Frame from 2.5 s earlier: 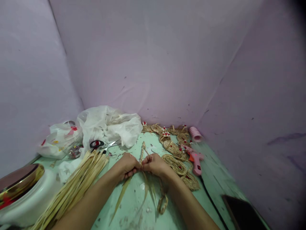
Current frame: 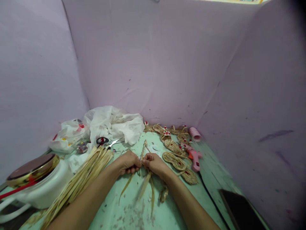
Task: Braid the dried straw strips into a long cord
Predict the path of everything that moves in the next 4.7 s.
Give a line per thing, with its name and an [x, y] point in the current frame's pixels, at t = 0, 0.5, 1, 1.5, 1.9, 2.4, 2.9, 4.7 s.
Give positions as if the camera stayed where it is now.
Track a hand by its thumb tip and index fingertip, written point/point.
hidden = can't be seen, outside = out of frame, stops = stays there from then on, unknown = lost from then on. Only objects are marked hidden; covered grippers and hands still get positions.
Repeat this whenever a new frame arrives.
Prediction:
left hand: [140, 166]/[139, 169] [141, 164]/[139, 165] [142, 163]/[138, 164] [141, 165]/[139, 166] [128, 158]/[127, 161] [107, 155]/[107, 153] [106, 155]/[106, 153] [139, 164]/[136, 165]
right hand: [143, 162]/[144, 164] [144, 163]/[143, 165] [143, 170]/[143, 173] [143, 164]/[143, 165] stops

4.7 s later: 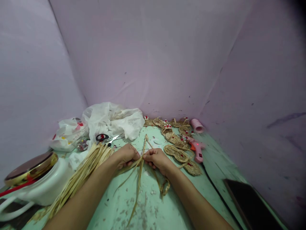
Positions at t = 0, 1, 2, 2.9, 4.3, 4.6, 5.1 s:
dried straw strip: [122, 171] [121, 169] [122, 180] [124, 188] [125, 191] [127, 189] [159, 180]
left hand: [140, 158]/[137, 159] [138, 155]/[138, 152] [141, 158]/[138, 159] [145, 160]/[145, 158] [143, 160]/[141, 160] [144, 159]/[137, 158] [143, 161]/[140, 161]
right hand: [144, 158]/[145, 160] [143, 157]/[145, 159] [143, 157]/[145, 159] [144, 157]/[147, 158] [146, 165]/[144, 169] [148, 153]/[149, 159] [144, 162]/[145, 163]

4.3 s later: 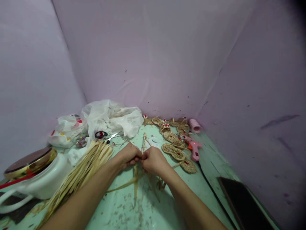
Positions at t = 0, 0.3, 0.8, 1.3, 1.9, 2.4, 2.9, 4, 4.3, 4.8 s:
dried straw strip: [122, 187] [125, 184] [156, 176] [150, 175] [152, 181] [154, 181] [154, 181] [155, 192] [156, 193] [160, 196]
left hand: [141, 157]/[139, 157] [142, 156]/[136, 155] [141, 158]/[138, 158] [141, 158]/[138, 158] [141, 159]/[139, 159] [142, 159]/[139, 159] [143, 159]/[140, 159] [139, 160]/[138, 160] [137, 158]/[135, 160] [143, 164]/[141, 167]
right hand: [144, 162]/[142, 166] [146, 151]/[147, 156] [142, 159]/[143, 160] [148, 184]/[154, 172] [157, 200]/[157, 194] [161, 203]/[159, 198] [163, 205]/[159, 199] [142, 158]/[143, 161] stops

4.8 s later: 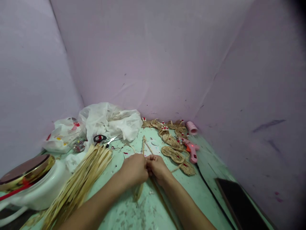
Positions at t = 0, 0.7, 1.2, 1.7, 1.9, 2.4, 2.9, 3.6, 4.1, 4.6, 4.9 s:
braided straw cord: [143, 152] [144, 156] [144, 156] [143, 157] [144, 158] [143, 159] [144, 155] [143, 158] stops
left hand: [144, 168]/[143, 171] [144, 165]/[141, 165] [144, 165]/[141, 165] [143, 164]/[139, 165] [142, 165]/[140, 165] [139, 168]/[137, 172] [144, 170]/[143, 173] [142, 168]/[141, 169] [142, 167]/[143, 169] [142, 168]/[140, 169] [141, 170]/[139, 173]
right hand: [144, 163]/[146, 164] [147, 164]/[146, 165] [145, 170]/[142, 173] [147, 162]/[146, 161] [143, 164]/[144, 167] [144, 165]/[146, 166] [145, 166]/[146, 168] [147, 167]/[145, 168] [145, 173]/[143, 175] [144, 166]/[143, 165] [145, 169]/[145, 170]

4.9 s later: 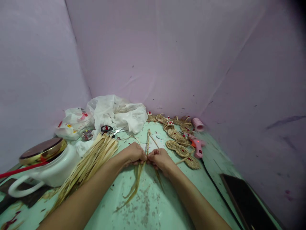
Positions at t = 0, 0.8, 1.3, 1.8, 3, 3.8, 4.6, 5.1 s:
right hand: [149, 159]/[149, 160] [148, 156]/[151, 160] [153, 160]/[151, 161] [150, 161]/[150, 163] [149, 161]/[149, 160] [150, 164]/[149, 167] [152, 164]/[152, 166] [121, 147]/[123, 150]

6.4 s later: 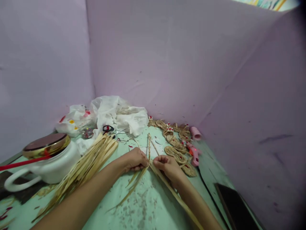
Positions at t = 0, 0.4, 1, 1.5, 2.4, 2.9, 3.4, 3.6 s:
dried straw strip: [176, 195] [166, 187] [163, 185] [160, 185] hidden hidden hidden hidden
left hand: [148, 165]/[146, 166] [150, 163]/[147, 164] [150, 163]/[147, 164] [150, 163]/[148, 164] [146, 166]/[146, 169] [152, 175]/[151, 176] [149, 165]/[147, 167] [148, 166]/[147, 166]
right hand: [153, 162]/[154, 164] [158, 158]/[156, 157] [153, 162]/[154, 163] [151, 163]/[149, 166] [150, 163]/[152, 167] [151, 164]/[153, 166] [150, 163]/[152, 167] [151, 165]/[151, 168]

